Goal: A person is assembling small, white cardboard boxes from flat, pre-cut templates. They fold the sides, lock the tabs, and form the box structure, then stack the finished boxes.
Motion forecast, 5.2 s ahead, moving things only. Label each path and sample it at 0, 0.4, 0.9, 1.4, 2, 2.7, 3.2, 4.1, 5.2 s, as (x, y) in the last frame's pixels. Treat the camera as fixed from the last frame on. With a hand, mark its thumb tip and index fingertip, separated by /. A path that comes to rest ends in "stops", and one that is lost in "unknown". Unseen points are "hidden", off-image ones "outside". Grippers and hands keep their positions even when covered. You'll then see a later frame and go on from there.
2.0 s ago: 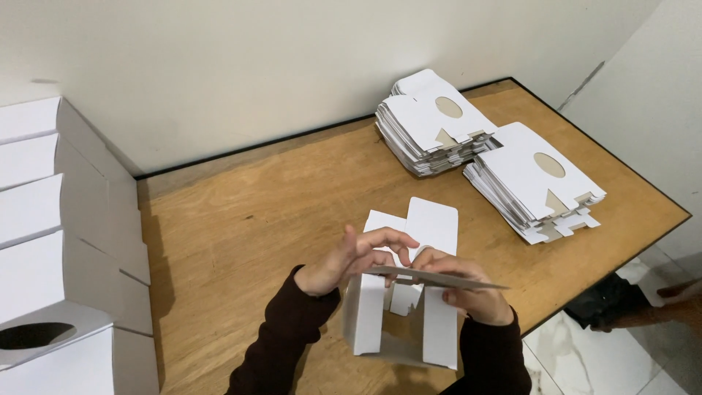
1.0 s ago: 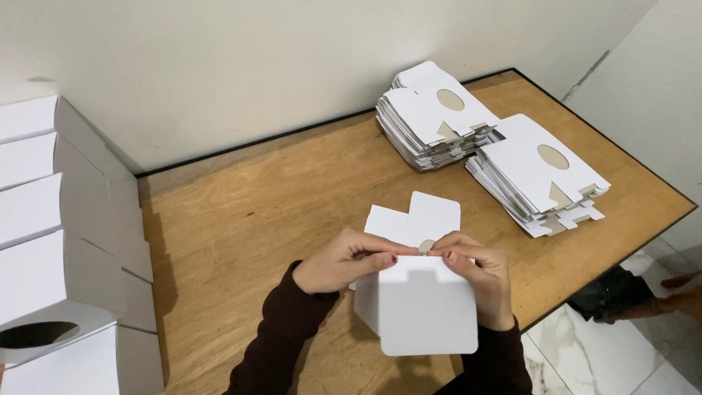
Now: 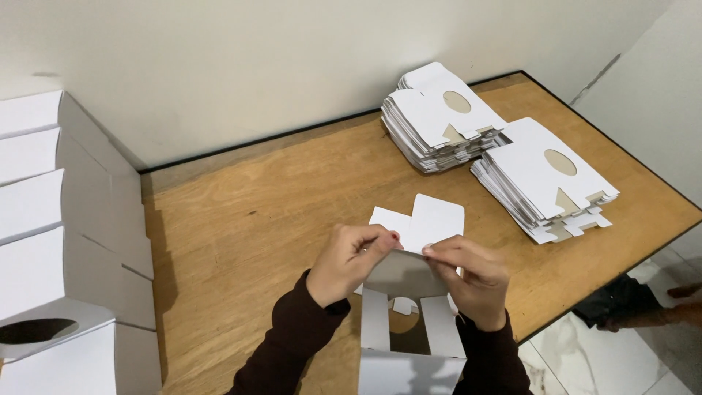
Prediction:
white cardboard box with round window: (408, 329) (407, 329) (432, 233) (390, 236) (388, 241) (386, 243) (420, 234) (398, 249) (393, 251)
left hand: (398, 229)/(400, 249) (409, 257)/(408, 258) (438, 314)/(405, 193) (423, 277)/(388, 187) (417, 289)/(389, 185) (421, 292)/(434, 221) (396, 277)/(375, 184) (379, 262)/(364, 218) (364, 222)/(362, 243)
right hand: (425, 257)/(423, 252) (434, 263)/(427, 255) (538, 226)/(541, 218) (422, 263)/(420, 244) (431, 276)/(418, 255) (416, 261)/(451, 206) (435, 273)/(442, 229) (427, 244)/(440, 215) (426, 234)/(428, 255)

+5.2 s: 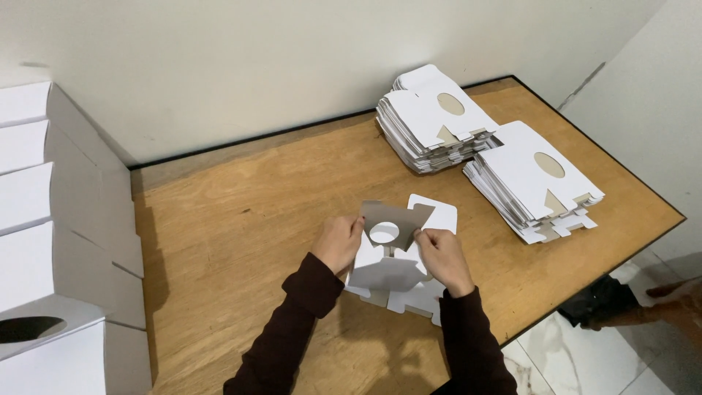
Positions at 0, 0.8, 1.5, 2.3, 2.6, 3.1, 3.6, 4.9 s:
white cardboard box with round window: (388, 250) (388, 246) (390, 237) (378, 248) (373, 276) (400, 234) (403, 229) (385, 243)
left hand: (360, 221)/(357, 242) (365, 239)/(344, 263) (378, 232)/(375, 212) (358, 242)/(352, 253) (359, 234)/(367, 249) (386, 245)/(390, 216) (396, 249)/(403, 212) (385, 223)/(360, 222)
right hand: (421, 233)/(422, 255) (419, 253)/(430, 275) (419, 240)/(412, 237) (466, 255)/(466, 262) (403, 268)/(402, 260) (421, 249)/(436, 232) (403, 247)/(418, 215) (412, 270)/(410, 245)

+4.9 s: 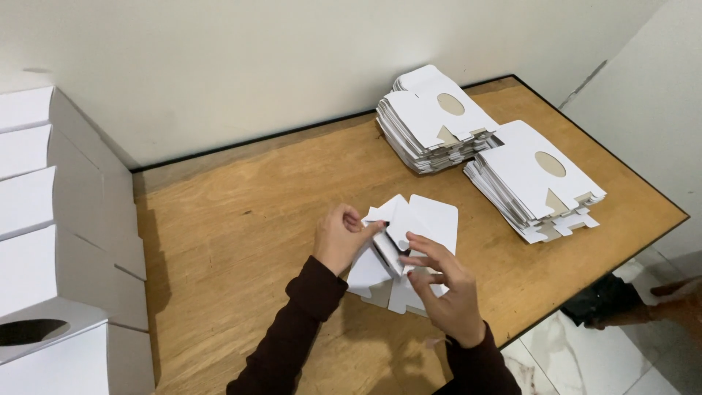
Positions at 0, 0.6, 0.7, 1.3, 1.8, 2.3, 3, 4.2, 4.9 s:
white cardboard box with round window: (384, 244) (404, 236) (404, 236) (418, 235) (102, 354) (3, 377) (26, 364) (26, 364) hidden
white cardboard box with round window: (422, 236) (422, 236) (422, 236) (422, 236) (422, 236) (422, 236) (422, 236) (411, 261) (438, 229)
assembled white cardboard box with round window: (93, 361) (93, 361) (93, 361) (93, 361) (93, 361) (93, 361) (106, 392) outside hidden
left hand: (384, 223)/(359, 223) (394, 238)/(389, 241) (393, 238)/(389, 240) (410, 273)/(410, 258) outside outside outside/(18, 386) (398, 264)/(365, 234) (421, 255)/(412, 230)
right hand: (411, 270)/(409, 246) (413, 233)/(428, 213) (415, 232)/(431, 213) (460, 251)/(462, 223) outside/(183, 302) outside/(58, 340) outside/(101, 316) (420, 273)/(452, 253) (418, 259)/(446, 232)

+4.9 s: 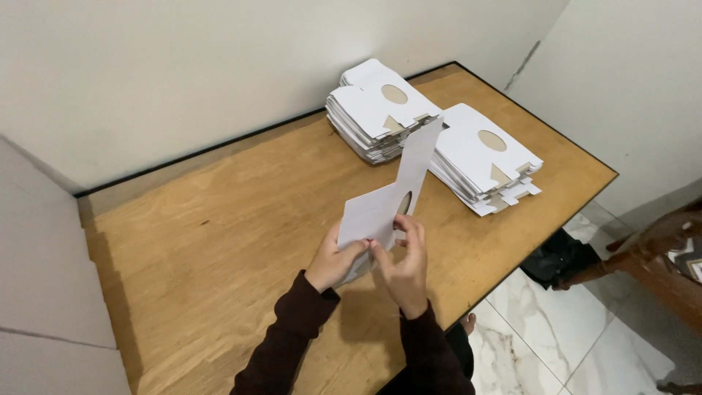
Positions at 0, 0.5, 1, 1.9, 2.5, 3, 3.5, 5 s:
white cardboard box with round window: (384, 214) (379, 258) (389, 231) (385, 256) (389, 260) (388, 295) (386, 289) (355, 301)
left hand: (375, 241)/(367, 219) (361, 293)/(371, 204) (336, 243)/(361, 230) (372, 259)/(377, 211) (351, 266)/(365, 221) (341, 211)/(390, 239) (384, 278)/(385, 263) (367, 241)/(370, 241)
right hand: (372, 245)/(396, 217) (394, 326)/(365, 254) (441, 221)/(429, 219) (388, 237)/(386, 217) (407, 261)/(403, 220) (405, 257)/(387, 251) (399, 272)/(391, 259) (380, 258)/(378, 240)

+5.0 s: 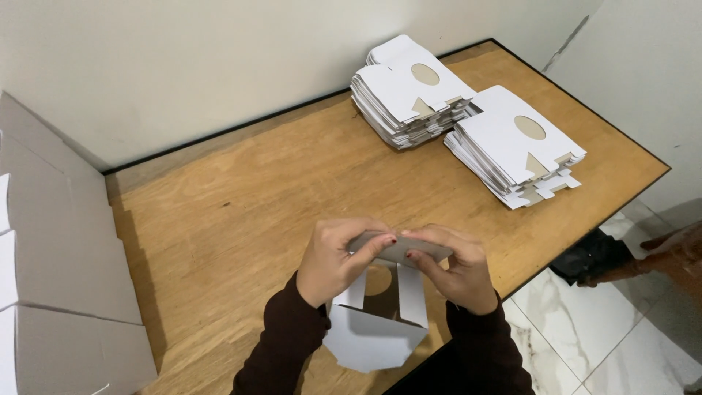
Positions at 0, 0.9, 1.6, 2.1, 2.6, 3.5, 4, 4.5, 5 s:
white cardboard box with round window: (380, 302) (410, 230) (373, 213) (369, 222) (362, 227) (356, 229) (357, 233) (371, 230) (394, 222)
left hand: (393, 238)/(396, 237) (395, 303)/(380, 183) (415, 258)/(355, 175) (415, 272)/(360, 168) (407, 276)/(367, 171) (403, 273)/(367, 174) (415, 257)/(398, 190) (418, 285)/(426, 201) (373, 269)/(350, 214)
right hand: (406, 254)/(404, 236) (510, 206)/(507, 195) (397, 253)/(394, 225) (415, 261)/(397, 235) (409, 264)/(398, 251) (404, 265)/(393, 251) (371, 267)/(406, 194) (399, 252)/(452, 174) (392, 269)/(433, 210)

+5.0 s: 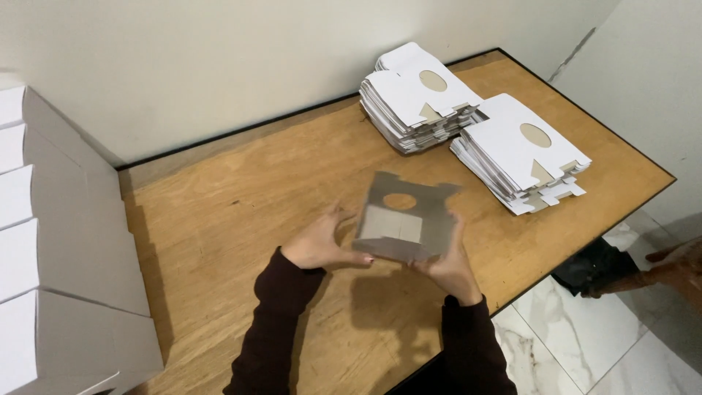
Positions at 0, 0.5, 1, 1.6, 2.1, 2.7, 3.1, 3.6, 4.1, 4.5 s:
white cardboard box with round window: (400, 223) (390, 234) (390, 236) (387, 237) (384, 234) (383, 232) (383, 230) (369, 279) (381, 218) (380, 217)
left hand: (379, 268)/(357, 214) (362, 239)/(350, 220) (370, 241)/(354, 226) (358, 211)/(355, 232) (359, 245)/(348, 229) (368, 237)/(367, 214) (366, 259)/(366, 254) (351, 249)/(349, 258) (360, 204)/(357, 182) (368, 237)/(377, 197)
right hand: (397, 269)/(438, 213) (440, 235)/(431, 210) (402, 237)/(423, 226) (417, 215)/(419, 234) (411, 245)/(419, 234) (401, 234)/(415, 225) (383, 253)/(388, 256) (433, 218)/(437, 189) (396, 227)/(405, 209) (393, 235)/(406, 204)

